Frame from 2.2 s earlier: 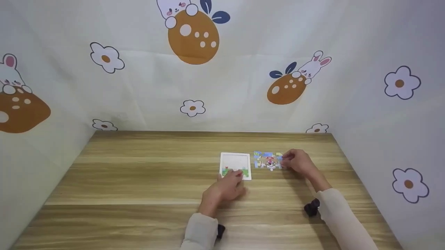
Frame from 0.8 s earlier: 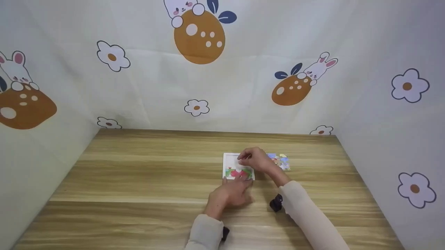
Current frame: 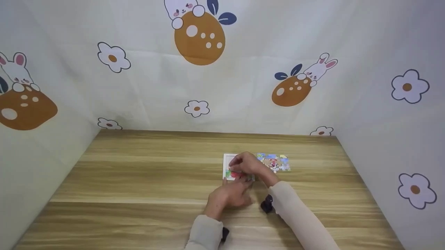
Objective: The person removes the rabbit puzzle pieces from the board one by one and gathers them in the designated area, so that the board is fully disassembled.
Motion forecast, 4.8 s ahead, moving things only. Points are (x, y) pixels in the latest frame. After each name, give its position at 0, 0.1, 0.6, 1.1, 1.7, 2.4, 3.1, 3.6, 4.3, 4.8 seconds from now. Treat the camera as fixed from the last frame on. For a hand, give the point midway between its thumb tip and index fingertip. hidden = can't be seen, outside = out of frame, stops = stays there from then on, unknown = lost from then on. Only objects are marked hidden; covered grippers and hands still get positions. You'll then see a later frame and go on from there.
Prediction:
green corner puzzle piece with red tip: (229, 174) (229, 174) (229, 174) (229, 173) (239, 166) (263, 173) (264, 178) stops
right hand: (228, 170) (227, 170) (227, 171) (227, 170) (239, 162) (263, 168) (262, 174) (260, 174) (250, 167) (241, 168)

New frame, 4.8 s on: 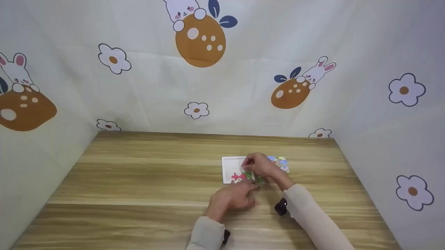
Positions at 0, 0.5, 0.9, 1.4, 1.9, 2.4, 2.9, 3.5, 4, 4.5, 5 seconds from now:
red puzzle piece: (238, 177) (238, 177) (238, 177) (239, 177) (238, 177) (244, 167) (267, 164) (274, 178) stops
left hand: (255, 196) (255, 202) (256, 200) (255, 201) (255, 197) (255, 198) (254, 199) (254, 200) (254, 199) (255, 199) (242, 187)
right hand: (241, 169) (236, 173) (237, 174) (238, 175) (238, 175) (244, 166) (268, 164) (275, 176) (273, 181) (271, 176) (259, 170)

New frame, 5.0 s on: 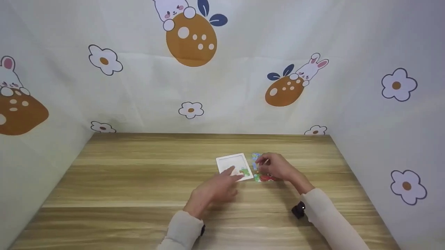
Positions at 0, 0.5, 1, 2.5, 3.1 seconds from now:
green corner puzzle piece: (245, 172) (245, 171) (244, 173) (270, 169) (285, 179)
left hand: (237, 186) (226, 191) (220, 193) stops
right hand: (255, 168) (242, 171) (239, 175) (269, 169) (284, 174)

